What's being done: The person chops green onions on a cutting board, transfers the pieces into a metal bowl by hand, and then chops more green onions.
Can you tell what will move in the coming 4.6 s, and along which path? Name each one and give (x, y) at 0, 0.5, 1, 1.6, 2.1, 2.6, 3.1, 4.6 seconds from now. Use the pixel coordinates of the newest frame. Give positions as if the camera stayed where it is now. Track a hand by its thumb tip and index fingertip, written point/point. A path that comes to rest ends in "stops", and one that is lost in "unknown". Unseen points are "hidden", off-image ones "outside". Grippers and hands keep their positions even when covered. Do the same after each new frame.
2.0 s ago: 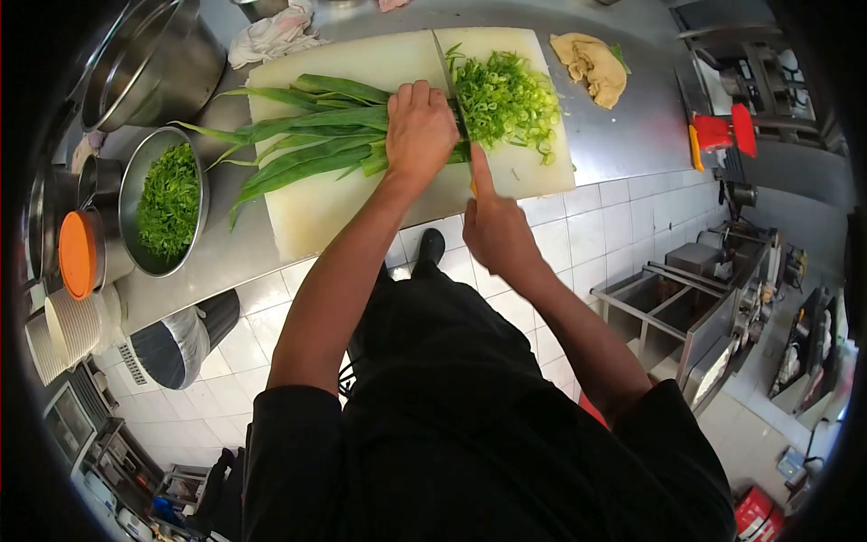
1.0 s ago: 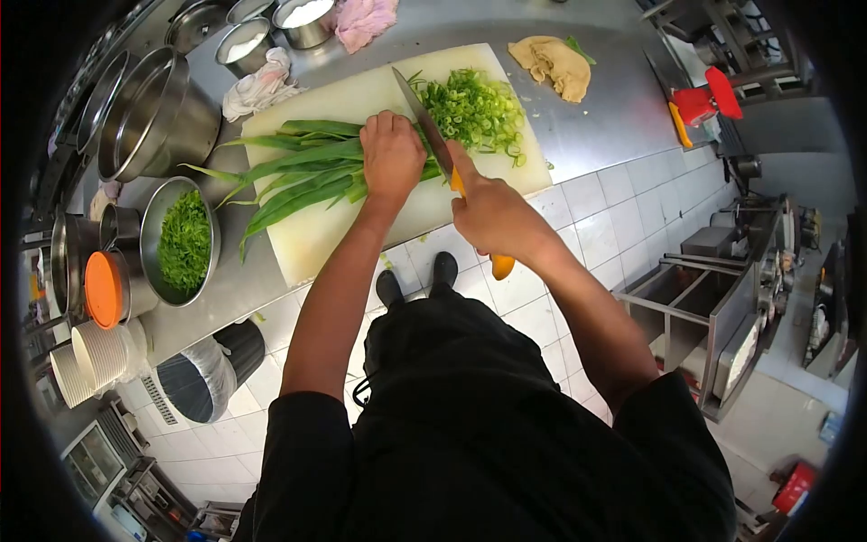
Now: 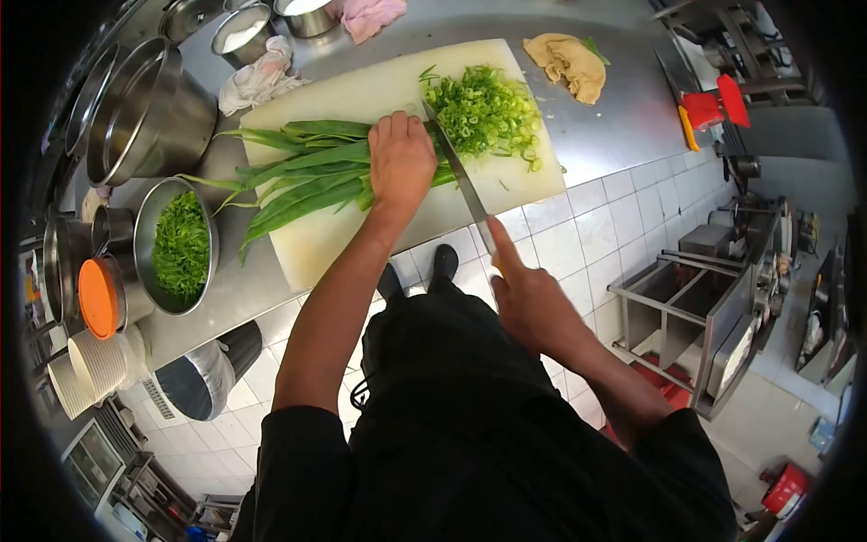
chef's knife with orange handle: (481, 221) (438, 112) (451, 120) (464, 190) (432, 132) (466, 197) (454, 198) (450, 184)
bunch of green onions: (329, 165) (328, 165) (327, 176) (326, 183) stops
left hand: (422, 132)/(419, 130) (421, 131)/(419, 127) (418, 141)/(415, 139) (413, 141)/(410, 139) (415, 142)/(408, 141) (413, 142)/(408, 141) (407, 146)/(403, 141) (406, 146)/(401, 146)
right hand: (499, 281)/(498, 216) (447, 145)/(450, 98) (465, 151)/(458, 103) (489, 232)/(477, 171) (448, 164)/(441, 113) (491, 236)/(479, 171) (472, 250)/(470, 190) (471, 227)/(462, 164)

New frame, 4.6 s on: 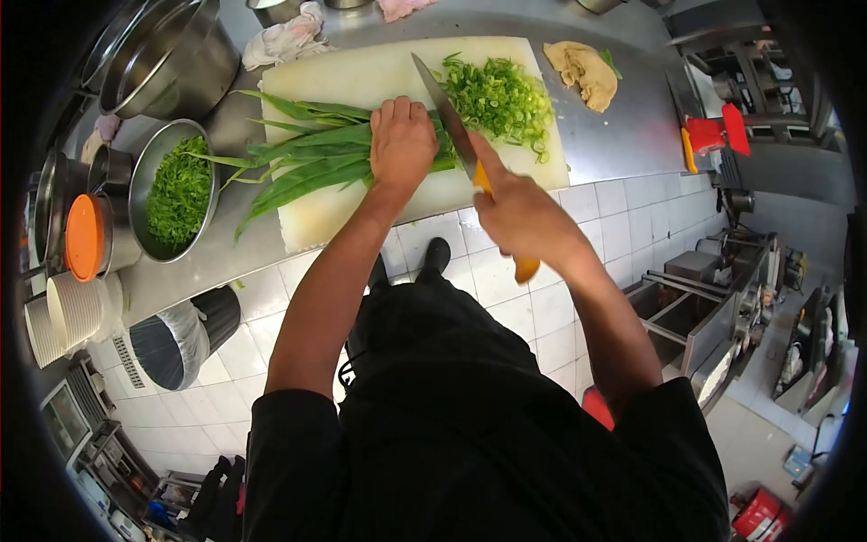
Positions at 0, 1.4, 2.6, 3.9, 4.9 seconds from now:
chef's knife with orange handle: (467, 156) (443, 111) (437, 123) (437, 144) (437, 109)
right hand: (484, 198)/(480, 140) (453, 149)/(453, 98) (440, 170)/(454, 110) (450, 204)/(454, 151) (454, 150)/(455, 98)

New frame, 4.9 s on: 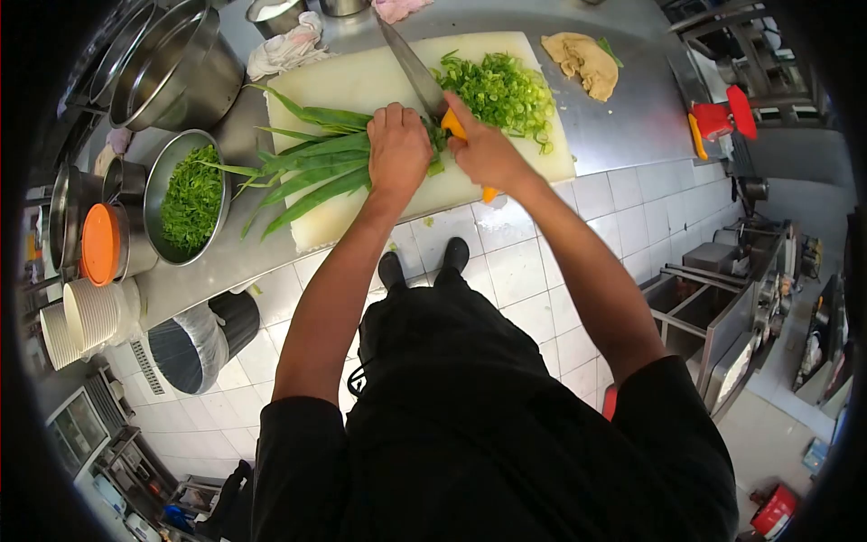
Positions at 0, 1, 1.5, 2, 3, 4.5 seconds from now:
chef's knife with orange handle: (436, 106) (453, 177) (429, 133) (439, 167) (434, 136) (417, 126)
bunch of green onions: (341, 157) (334, 157) (331, 158) (332, 160) (334, 160) (325, 162)
left hand: (418, 125)/(416, 121) (406, 128)/(405, 122) (410, 131)/(407, 126) (409, 131)/(406, 125) (408, 134)/(406, 127) (400, 133)/(397, 130)
right hand: (455, 144)/(454, 94) (472, 232)/(470, 172) (441, 188)/(444, 133) (457, 224)/(455, 167) (453, 178)/(448, 120) (438, 172)/(434, 114)

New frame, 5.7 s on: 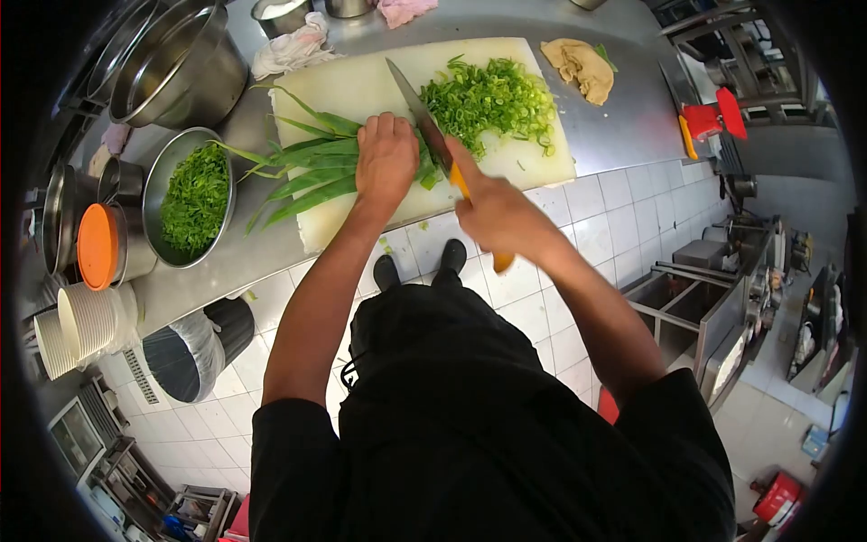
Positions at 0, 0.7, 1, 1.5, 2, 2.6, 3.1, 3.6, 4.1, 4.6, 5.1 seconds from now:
chef's knife with orange handle: (444, 159) (425, 132) (421, 124) (439, 175) (422, 109) (443, 186) (430, 144) (420, 136) (435, 188) (421, 143) (418, 162)
bunch of green onions: (337, 164) (335, 160) (331, 163) (330, 170) (330, 167) (329, 172) (330, 173) (328, 172) (326, 174) stops
left hand: (412, 135)/(405, 133) (407, 132)/(405, 131) (401, 138)/(400, 134) (401, 142)/(399, 139) (401, 140)/(398, 140) (403, 139)/(398, 140) (402, 138)/(397, 138) (403, 139)/(398, 139) (397, 138)/(394, 135) (394, 151)/(393, 146) (397, 152)/(395, 146)
right hand: (469, 202)/(457, 141) (434, 186)/(434, 120) (429, 175)/(427, 113) (452, 228)/(456, 172) (438, 143)/(434, 94) (465, 238)/(460, 175) (450, 186)/(445, 127) (435, 179)/(434, 122) (449, 245)/(451, 182) (433, 185)/(436, 129) (426, 207)/(430, 153)

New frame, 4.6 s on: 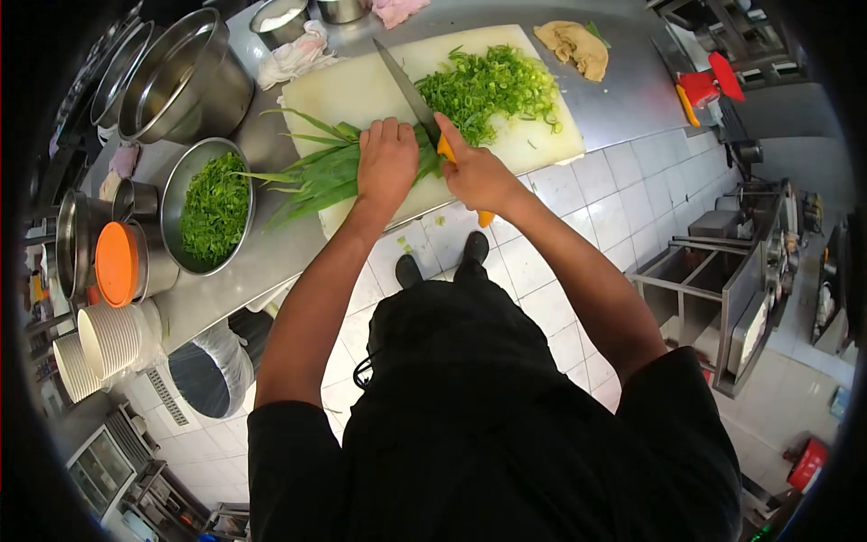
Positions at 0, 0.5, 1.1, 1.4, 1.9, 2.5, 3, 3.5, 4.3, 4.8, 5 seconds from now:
chef's knife with orange handle: (433, 130) (433, 148) (428, 142) (448, 162) (444, 173) (427, 150) (433, 170) (424, 159) (422, 158) (425, 159) (411, 140)
left hand: (408, 141)/(407, 137) (411, 142)/(409, 137) (411, 144)/(410, 139) (412, 141)/(409, 139) (411, 173)/(409, 150) (396, 161)/(402, 153) (396, 159)/(400, 151) (397, 159)/(401, 150) (391, 150)/(390, 141) (391, 159)/(393, 146) (391, 151)/(393, 142)
right hand: (450, 169)/(447, 116) (446, 191)/(443, 139) (443, 180)/(439, 126) (469, 206)/(462, 146) (465, 228)/(461, 166) (449, 209)/(445, 149) (454, 225)/(449, 166) (445, 215)/(442, 154) (445, 218)/(439, 158) (446, 207)/(437, 144) (431, 191)/(426, 133)

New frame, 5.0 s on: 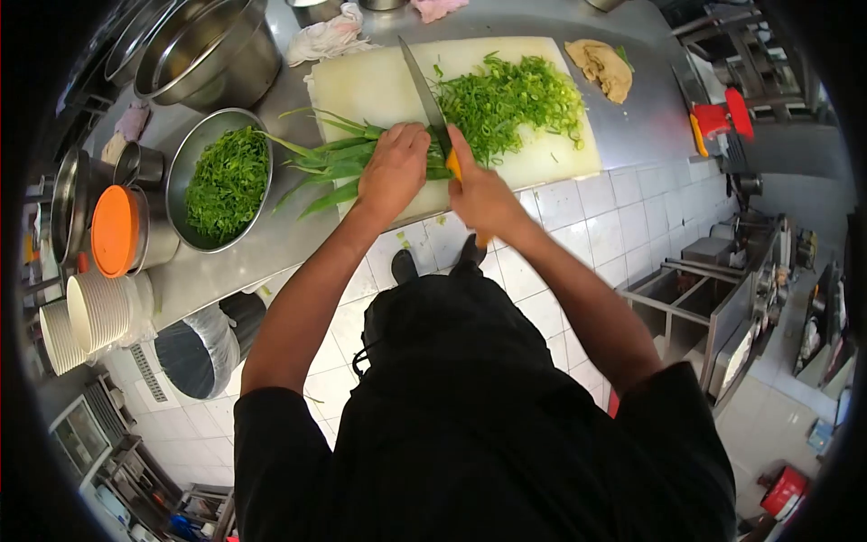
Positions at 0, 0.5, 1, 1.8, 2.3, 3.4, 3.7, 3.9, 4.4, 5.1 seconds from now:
chef's knife with orange handle: (443, 138) (446, 137) (442, 134) (461, 167) (438, 144) (446, 171) (444, 169) (440, 163) (443, 172) (439, 174)
right hand: (457, 191)/(459, 134) (460, 183)/(461, 126) (453, 179)/(455, 124) (475, 214)/(475, 152) (447, 192)/(451, 134) (459, 227)/(460, 164) (459, 227)/(461, 164) (457, 226)/(459, 163) (457, 221)/(455, 159) (451, 230)/(455, 165)

